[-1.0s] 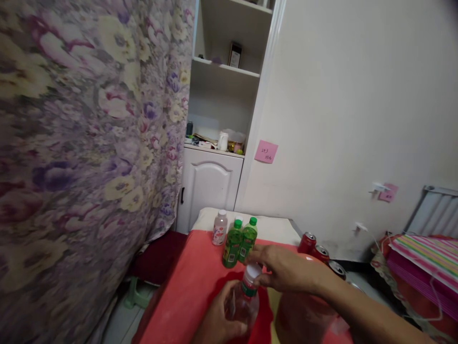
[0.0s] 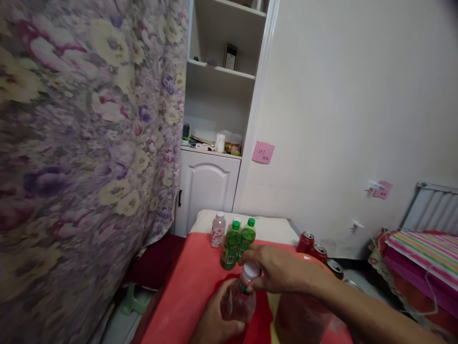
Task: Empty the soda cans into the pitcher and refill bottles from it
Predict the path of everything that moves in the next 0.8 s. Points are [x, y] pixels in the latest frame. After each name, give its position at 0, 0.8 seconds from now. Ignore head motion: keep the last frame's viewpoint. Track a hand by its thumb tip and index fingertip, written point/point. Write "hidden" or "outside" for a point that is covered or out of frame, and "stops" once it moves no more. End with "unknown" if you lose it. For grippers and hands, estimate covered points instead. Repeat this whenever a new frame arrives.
left hand: [240, 328]/[244, 286] [241, 317]/[239, 275]
right hand: [251, 293]/[239, 270] [257, 277]/[243, 272]

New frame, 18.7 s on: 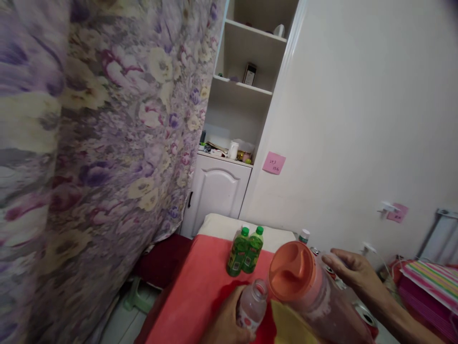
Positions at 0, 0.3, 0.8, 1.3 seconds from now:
right hand: [322, 254]/[333, 275] [319, 252]/[333, 274] [315, 253]/[329, 273] [317, 249]/[337, 266]

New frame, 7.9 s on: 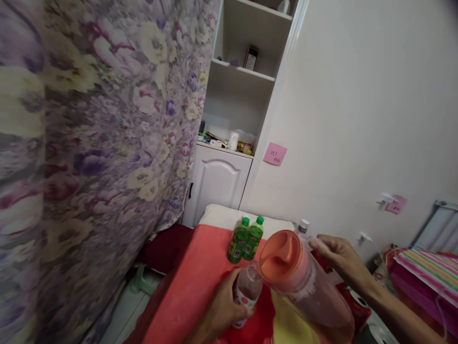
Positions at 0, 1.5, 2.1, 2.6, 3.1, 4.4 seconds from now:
clear bottle with pink label: [246, 294] [249, 283] [251, 285] [251, 289] [250, 293] [251, 303]
clear pitcher with orange lid: [306, 287] [312, 301] stops
white cap of pink-label bottle: hidden outside outside [313, 341] [282, 319] [266, 271]
left hand: [249, 315]/[252, 276] [258, 296]/[251, 271] [259, 295]/[250, 269] [257, 303]/[251, 275] [255, 310]/[252, 274] [251, 322]/[256, 280]
right hand: [309, 242]/[324, 258] [352, 295]/[346, 314] outside unknown

